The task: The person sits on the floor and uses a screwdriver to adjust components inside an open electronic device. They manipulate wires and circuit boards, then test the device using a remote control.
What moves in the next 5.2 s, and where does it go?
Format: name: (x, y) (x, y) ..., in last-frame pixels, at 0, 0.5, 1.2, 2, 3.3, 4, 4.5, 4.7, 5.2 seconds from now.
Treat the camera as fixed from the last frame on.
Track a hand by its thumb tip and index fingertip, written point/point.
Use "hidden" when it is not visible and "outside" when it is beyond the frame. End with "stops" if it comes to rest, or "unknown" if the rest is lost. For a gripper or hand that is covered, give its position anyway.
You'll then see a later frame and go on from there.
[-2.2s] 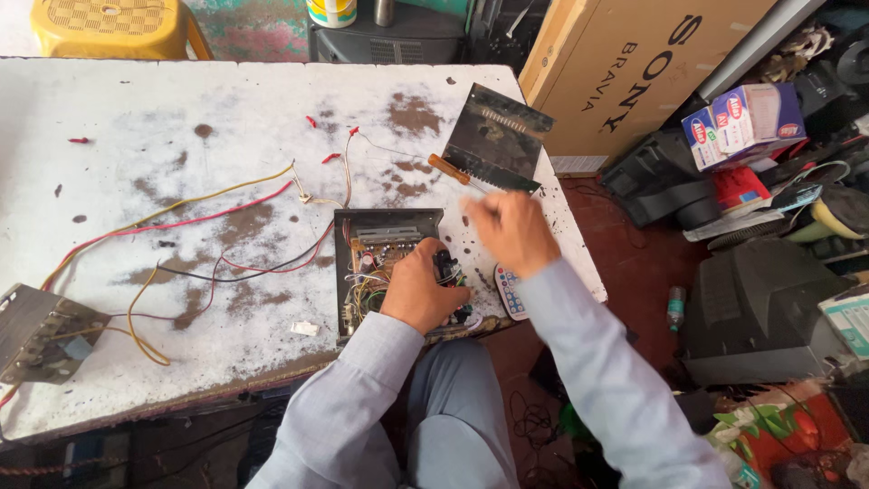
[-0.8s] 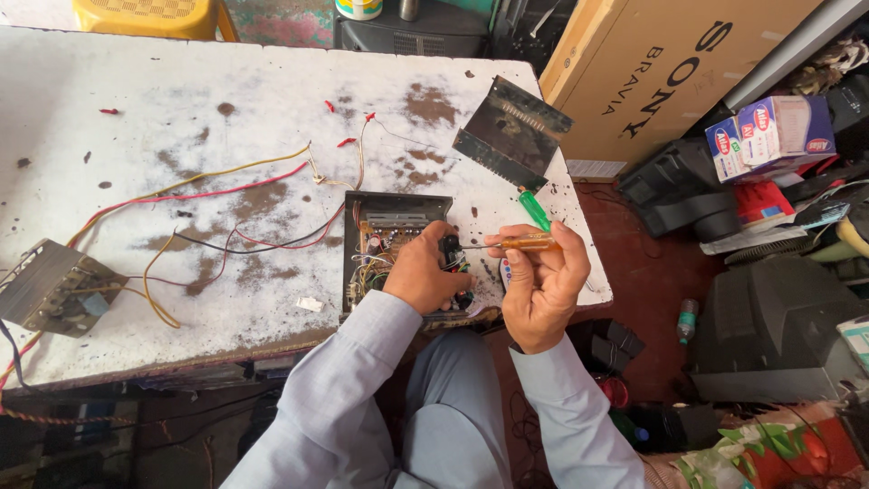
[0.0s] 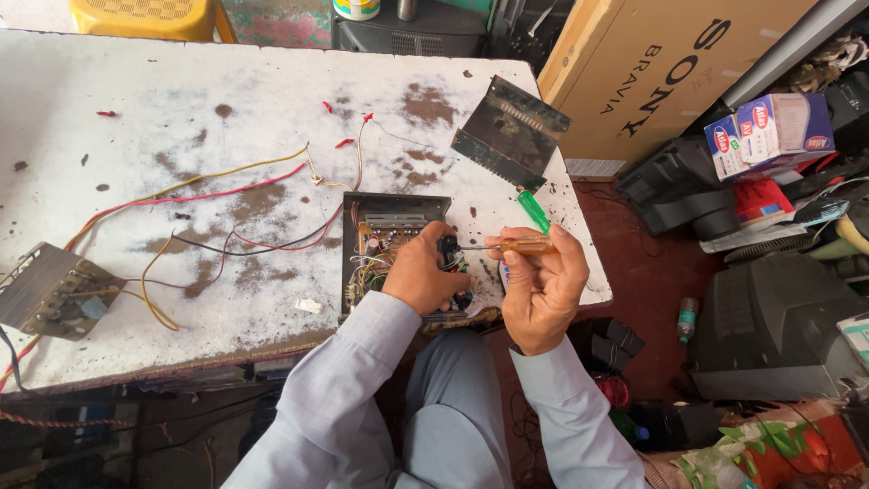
amber-handled screwdriver: (516, 246) (514, 245) (500, 244) (505, 242) (494, 247) (497, 249) (500, 244) (497, 248) (624, 217)
right hand: (512, 252)/(557, 224) (507, 252)/(553, 225) (514, 245)/(530, 238) (495, 248)/(535, 256) (494, 240)/(526, 251) (497, 242)/(527, 248) (508, 253)/(529, 252) (497, 243)/(529, 244) (601, 223)/(657, 188)

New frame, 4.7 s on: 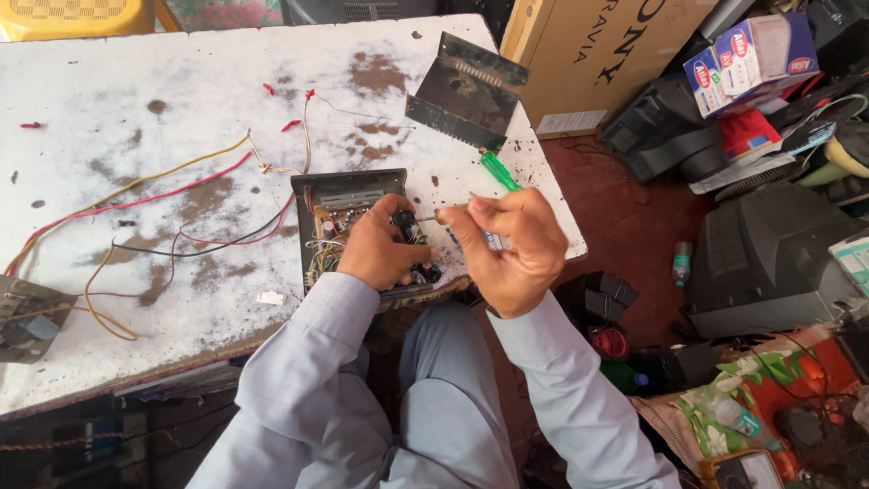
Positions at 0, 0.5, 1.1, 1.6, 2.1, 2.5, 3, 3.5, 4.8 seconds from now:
amber-handled screwdriver: (444, 216) (578, 168) (486, 202) (511, 228) (479, 255) (474, 248) (494, 259) (470, 270) (462, 268)
right hand: (445, 211)/(474, 208) (556, 178)/(610, 134) (472, 206)/(486, 208) (481, 239)/(483, 237) (449, 259)/(448, 265) (453, 259)/(447, 254) (463, 262)/(463, 254) (456, 261)/(461, 252) (446, 263)/(457, 252)

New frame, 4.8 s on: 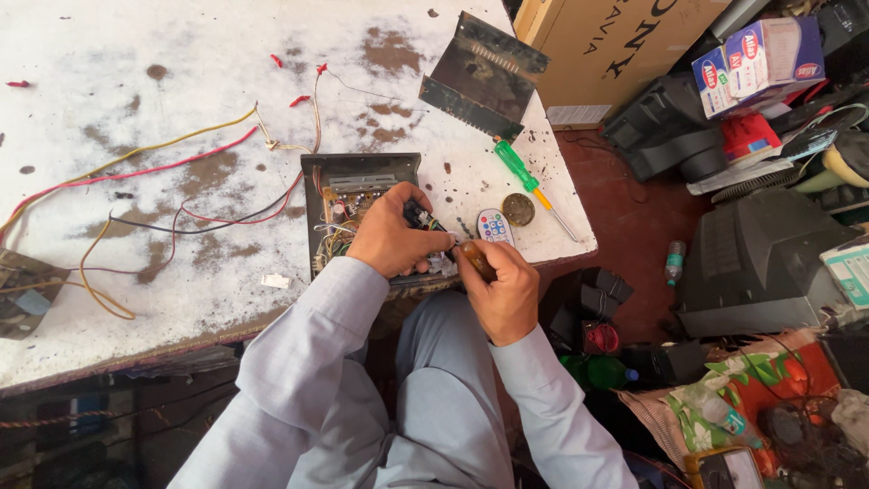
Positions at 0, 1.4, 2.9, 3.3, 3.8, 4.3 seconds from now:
amber-handled screwdriver: (475, 258) (530, 266) (521, 272) stops
right hand: (459, 252)/(471, 242) (527, 263)/(549, 254) (535, 284)/(566, 273) (548, 269)/(573, 284) (546, 269)/(573, 281) (542, 273)/(576, 280)

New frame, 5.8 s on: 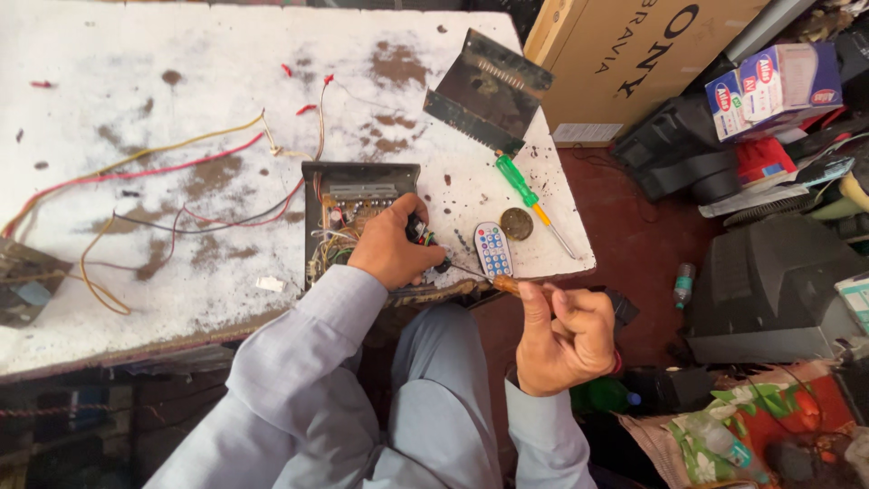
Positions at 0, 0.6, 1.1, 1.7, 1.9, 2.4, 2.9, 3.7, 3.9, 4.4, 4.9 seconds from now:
amber-handled screwdriver: (505, 284) (613, 226) (542, 171) (544, 193) stops
open black amplifier chassis: (357, 225) (357, 225) (357, 225) (357, 225) (357, 225) (357, 225) (356, 238) (364, 238) (367, 239) (326, 256) (311, 261)
narrow black circuit module panel: (426, 238) (435, 238) (441, 234) (440, 242) (447, 250) (408, 270) stops
left hand: (442, 253)/(422, 228) (448, 256)/(434, 216) (443, 236)/(425, 199) (442, 243)/(423, 210) (451, 240)/(422, 190) (386, 351)/(384, 342) (314, 403)/(317, 393) (363, 350)/(351, 326) (344, 351)/(327, 318) (277, 344)/(264, 321) (249, 351)/(235, 324)
right hand: (524, 282)/(551, 295) (639, 221)/(683, 195) (543, 176)/(559, 155) (468, 274)/(466, 251) (461, 277)/(456, 263) (462, 248)/(468, 240) (394, 201)/(398, 193) (411, 198)/(403, 165) (410, 203)/(408, 170) (403, 212)/(399, 198) (413, 280)/(405, 252)

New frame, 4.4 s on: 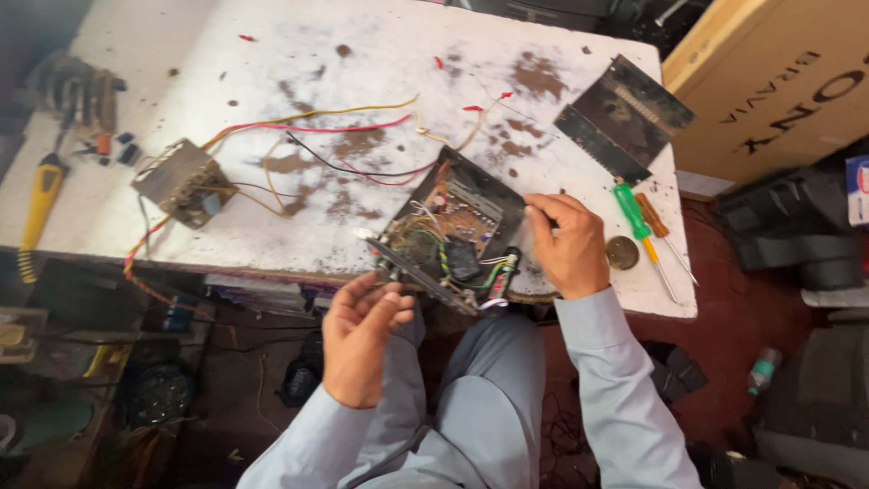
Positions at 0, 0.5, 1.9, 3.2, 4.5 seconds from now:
open black amplifier chassis: (449, 231) (439, 232) (435, 235) (429, 226) (425, 239)
narrow black circuit module panel: (504, 276) (504, 276) (472, 277) (455, 279) (455, 279)
left hand: (389, 298)/(377, 275) (369, 296)/(357, 270) (433, 310)/(389, 272) (420, 319)/(393, 264) (428, 379)/(424, 348)
right hand: (531, 209)/(530, 195) (526, 273)/(525, 246) (496, 259)/(498, 249) (538, 236)/(542, 227) (608, 214)/(604, 206)

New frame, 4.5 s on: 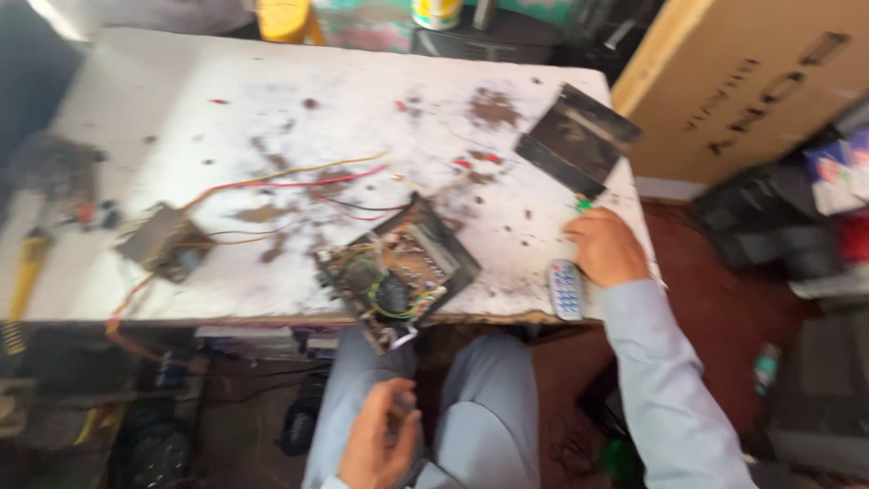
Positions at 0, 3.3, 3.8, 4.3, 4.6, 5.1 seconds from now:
left hand: (414, 417)/(408, 386) (452, 375)/(444, 382) (455, 375)/(447, 384) (464, 375)/(456, 384) (474, 371)/(469, 381) (478, 359)/(476, 365)

